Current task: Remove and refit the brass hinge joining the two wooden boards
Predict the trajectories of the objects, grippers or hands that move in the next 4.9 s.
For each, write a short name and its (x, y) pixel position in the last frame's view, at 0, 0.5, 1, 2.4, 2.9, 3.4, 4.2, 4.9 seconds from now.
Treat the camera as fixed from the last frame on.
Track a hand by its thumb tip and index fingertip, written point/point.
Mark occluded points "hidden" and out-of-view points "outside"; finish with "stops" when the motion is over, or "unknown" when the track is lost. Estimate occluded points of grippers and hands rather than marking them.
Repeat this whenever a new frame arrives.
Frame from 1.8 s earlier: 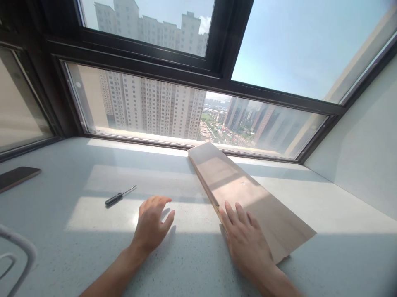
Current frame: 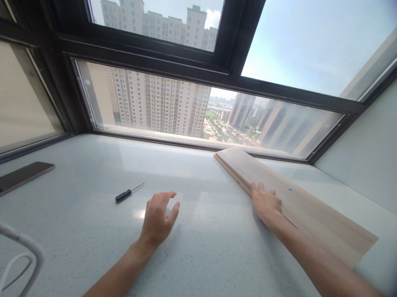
hinged pair of wooden boards: (285, 200) (286, 201) (286, 201) (293, 200) hidden hidden (257, 215) (227, 219)
left hand: (177, 203)/(177, 196) (196, 187)/(206, 186) (152, 197)/(153, 186) (164, 206)/(163, 196) (164, 207)/(163, 198) (179, 209)/(179, 205) (223, 216)/(225, 207) (183, 217)/(177, 219)
right hand: (260, 195)/(253, 183) (200, 242)/(192, 249) unknown

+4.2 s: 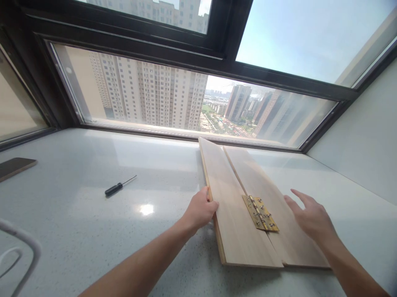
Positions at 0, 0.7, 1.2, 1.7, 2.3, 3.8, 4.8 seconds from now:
hinged pair of wooden boards: (251, 202) (221, 208) (204, 210) stops
black-handled screwdriver: (118, 186) (118, 186) (118, 186) (183, 176) (223, 189) (219, 199) (209, 195)
left hand: (218, 205)/(220, 197) (176, 208)/(170, 211) (130, 189)/(124, 182) (180, 178)/(182, 174) (178, 184)/(177, 192) stops
right hand: (287, 200)/(289, 195) (254, 217)/(256, 207) (251, 207)/(251, 201) (218, 196)/(219, 179) (225, 184)/(223, 189) (221, 202)/(222, 206) (219, 178)/(221, 197)

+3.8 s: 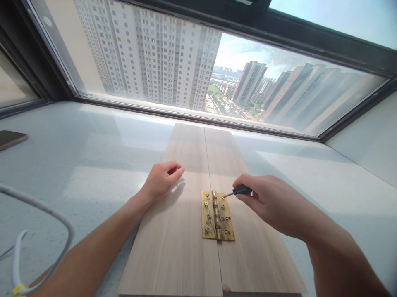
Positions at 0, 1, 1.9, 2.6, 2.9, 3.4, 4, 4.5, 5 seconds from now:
right hand: (237, 193)/(238, 197) (239, 166)/(241, 188) (240, 160)/(241, 183) (240, 162)/(241, 186) (235, 162)/(243, 187) (228, 168)/(244, 191) (230, 165)/(241, 189) (230, 175)/(246, 198) (233, 170)/(243, 192)

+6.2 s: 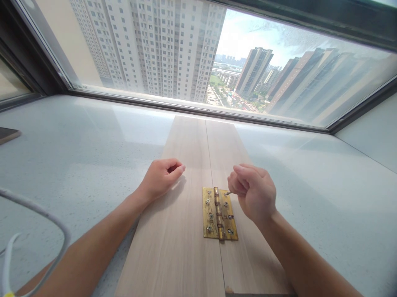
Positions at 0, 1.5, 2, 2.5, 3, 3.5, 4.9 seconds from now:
right hand: (234, 166)/(249, 189) (250, 166)/(250, 192) (247, 164)/(248, 189) (252, 162)/(248, 185) (244, 162)/(241, 183) (242, 160)/(241, 181) (237, 163)/(245, 189)

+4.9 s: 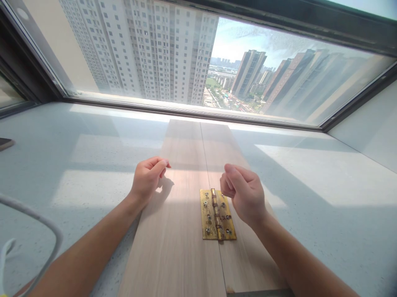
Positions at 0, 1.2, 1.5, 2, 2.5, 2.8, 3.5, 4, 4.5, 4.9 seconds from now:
black-handled screwdriver: (234, 188) (241, 185) (240, 191) (240, 187) (236, 190) (234, 188) (243, 180) (243, 185) (239, 186) (238, 187)
right hand: (228, 165)/(238, 190) (232, 176)/(256, 196) (230, 189)/(252, 198) (227, 182)/(258, 197) (235, 193)/(248, 196) (222, 192)/(249, 196) (243, 187)/(252, 189) (237, 179)/(265, 186) (236, 181)/(261, 189) (233, 179)/(250, 193)

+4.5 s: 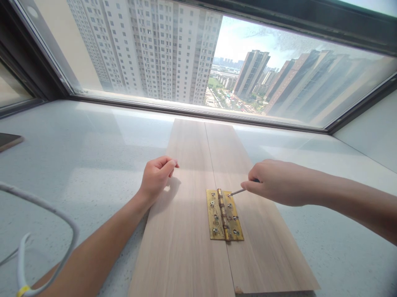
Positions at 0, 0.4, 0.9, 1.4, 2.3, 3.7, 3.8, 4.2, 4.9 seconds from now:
black-handled screwdriver: (248, 187) (247, 188) (245, 190) (243, 198) (243, 188) (243, 186) (243, 189) (246, 184) (246, 184)
right hand: (245, 182)/(271, 190) (242, 180)/(260, 194) (242, 183)/(261, 200) (242, 197)/(252, 200) (240, 193)/(255, 191) (246, 190)/(247, 194) (245, 191)/(244, 193) (240, 180)/(242, 184) (240, 178)/(245, 186)

